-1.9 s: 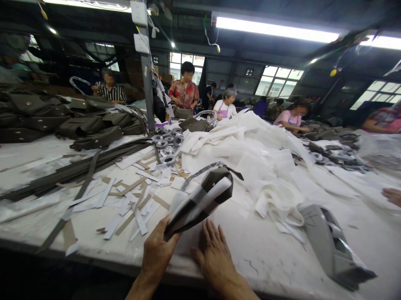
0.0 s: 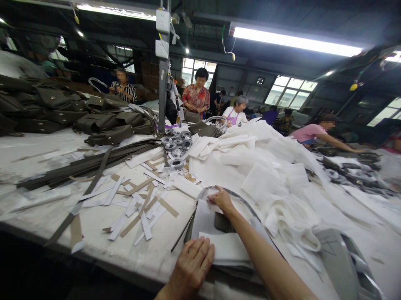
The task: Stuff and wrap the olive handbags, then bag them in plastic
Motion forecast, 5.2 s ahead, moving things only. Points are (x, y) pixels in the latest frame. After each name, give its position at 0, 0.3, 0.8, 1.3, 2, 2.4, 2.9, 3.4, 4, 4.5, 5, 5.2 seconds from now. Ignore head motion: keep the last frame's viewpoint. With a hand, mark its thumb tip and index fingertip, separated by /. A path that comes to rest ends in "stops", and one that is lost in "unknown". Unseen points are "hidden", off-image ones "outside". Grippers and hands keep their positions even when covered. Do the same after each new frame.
olive handbag with foam wrapping: (226, 238) (226, 238) (235, 241) (235, 241) (237, 243) (234, 242) (235, 242) (237, 243) (236, 243) (234, 243) (234, 244) (233, 241)
long white foam strip: (214, 200) (212, 211) (217, 230) (237, 292) outside (216, 273) outside (219, 289) (218, 244) (216, 235) (218, 233) (218, 230)
left hand: (206, 260)/(215, 247) (207, 261)/(215, 246) (202, 256)/(212, 239) (203, 257)/(217, 248) (205, 257)/(218, 249) (209, 257)/(217, 250) (202, 257)/(217, 248) (210, 269)/(218, 255) (212, 242)/(212, 253) (224, 266)/(227, 253) stops
right hand: (206, 194)/(212, 184) (214, 196)/(217, 187) (218, 256)/(213, 244) (254, 298)/(247, 295) outside (220, 284)/(214, 257) outside/(212, 298) (225, 272)/(215, 274) (221, 238)/(220, 240) (223, 227)/(224, 228) (394, 287)/outside (384, 282)/(386, 295)

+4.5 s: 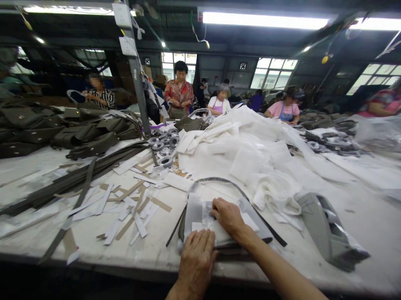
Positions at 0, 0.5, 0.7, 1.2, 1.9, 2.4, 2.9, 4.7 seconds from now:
olive handbag with foam wrapping: (222, 223) (223, 224) (221, 221) (222, 223) (222, 228) (219, 230) (214, 221) (210, 210)
piece of clear tape: hidden hidden (344, 230) (349, 263) (207, 217) (206, 217) hidden hidden
left hand: (214, 245)/(217, 233) (213, 244)/(216, 233) (213, 245)/(216, 235) (215, 246)/(217, 236) (219, 250)/(216, 234) (222, 254)/(217, 236) (205, 232)/(206, 232) (178, 165)/(176, 164)
right hand: (213, 212)/(213, 212) (356, 230)/(362, 244) (349, 227)/(351, 238) (348, 259)/(346, 266) (208, 223)/(207, 214) (202, 204)/(205, 204) (200, 203)/(199, 203) (203, 199)/(201, 198)

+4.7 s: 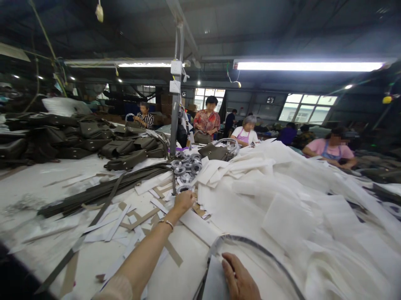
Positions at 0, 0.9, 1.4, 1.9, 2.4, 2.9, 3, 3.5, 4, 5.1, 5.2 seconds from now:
olive handbag with foam wrapping: (235, 285) outside outside outside outside outside (232, 299) (220, 286) stops
brown cardboard hang tag: (194, 203) (192, 271) (216, 266) (234, 259) (253, 295) hidden hidden hidden (202, 252) (200, 245) (196, 246)
left hand: (198, 199)/(195, 197) (215, 236)/(216, 231) (224, 240)/(223, 222) (237, 275)/(241, 288) (210, 246)/(215, 246) (207, 251)/(208, 251) (205, 251)/(205, 252) (204, 241)/(202, 246) (202, 225)/(205, 238) (201, 249)/(197, 252) (197, 248)/(191, 250)
right hand: (225, 261)/(222, 257) (216, 253)/(219, 247) (208, 263)/(212, 272) (241, 236)/(239, 249) (226, 262)/(230, 265) (214, 257)/(213, 261) (214, 257)/(213, 262) (217, 250)/(217, 247) (199, 242)/(205, 245) (200, 239)/(202, 240) (196, 244)/(199, 252)

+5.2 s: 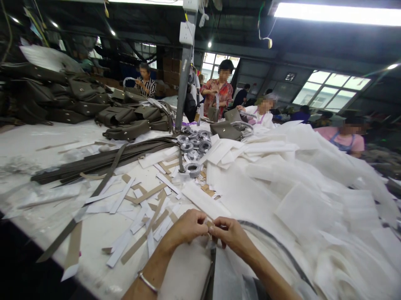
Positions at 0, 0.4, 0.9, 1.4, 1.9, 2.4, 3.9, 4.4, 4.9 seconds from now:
olive handbag with foam wrapping: (241, 285) (241, 285) (241, 285) (244, 255) (249, 285) stops
brown cardboard hang tag: (210, 229) (207, 225) (202, 227) stops
coiled wrapped shoulder strap: (193, 169) (193, 169) (193, 169) (192, 166) (243, 218) (241, 253) (236, 238) (232, 248) (231, 243)
short white paper strip: hidden hidden hidden hidden hidden hidden (174, 207) (242, 220) (242, 228)
left hand: (210, 230)/(203, 231) (200, 226)/(197, 228) (193, 224)/(190, 225) (198, 171)/(197, 169) (232, 211)/(238, 215) (222, 230)/(230, 222) (232, 238)/(234, 234) (225, 237)/(225, 232) (223, 231)/(225, 228)
right hand: (209, 227)/(210, 233) (212, 227)/(209, 226) (217, 237)/(212, 233) (212, 237)/(211, 240) (256, 209)/(253, 209) (245, 242)/(235, 234) (182, 214)/(180, 216) (239, 223)/(242, 226) (245, 234)/(245, 239)

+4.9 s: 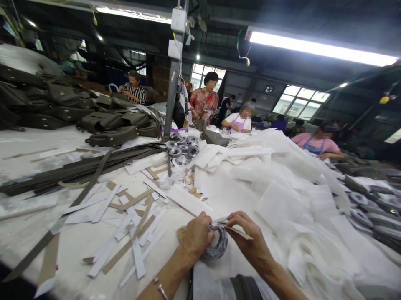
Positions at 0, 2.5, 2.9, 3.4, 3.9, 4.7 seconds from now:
coiled wrapped shoulder strap: (216, 241) (213, 235) (214, 235) (217, 238) (226, 252) (227, 262)
short white paper strip: (224, 225) hidden (216, 226) (217, 235) (223, 239) (226, 250)
left hand: (209, 231)/(210, 227) (211, 223)/(208, 226) (212, 224)/(212, 227) (218, 227)/(215, 231) (227, 246)/(216, 249) (224, 263)/(223, 256)
right hand: (226, 229)/(227, 234) (216, 235)/(218, 239) (220, 233)/(219, 231) (222, 240)/(223, 237) (224, 245)/(224, 242) (232, 251)/(224, 250)

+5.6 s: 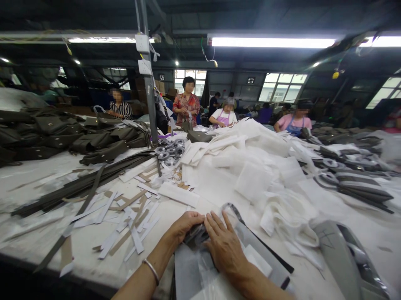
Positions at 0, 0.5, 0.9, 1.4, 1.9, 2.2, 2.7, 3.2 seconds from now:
coiled wrapped shoulder strap: (197, 235) (199, 235) (199, 237) (201, 226) (203, 224) (202, 223) (194, 228) (198, 226)
short white paper strip: (205, 221) (206, 221) (207, 224) (205, 217) (203, 214) (203, 213) (201, 217) (201, 216)
piece of clear tape: hidden hidden hidden hidden (395, 297) outside (236, 236) (203, 220)
left hand: (207, 218)/(203, 223) (206, 218)/(201, 222) (208, 221)/(202, 222) (207, 216)/(201, 219) stops
right hand: (207, 235)/(202, 219) (213, 225)/(208, 227) (212, 228)/(207, 232) (391, 276)/(385, 275) outside/(400, 299) outside (238, 241)/(242, 231) (205, 220)/(213, 222)

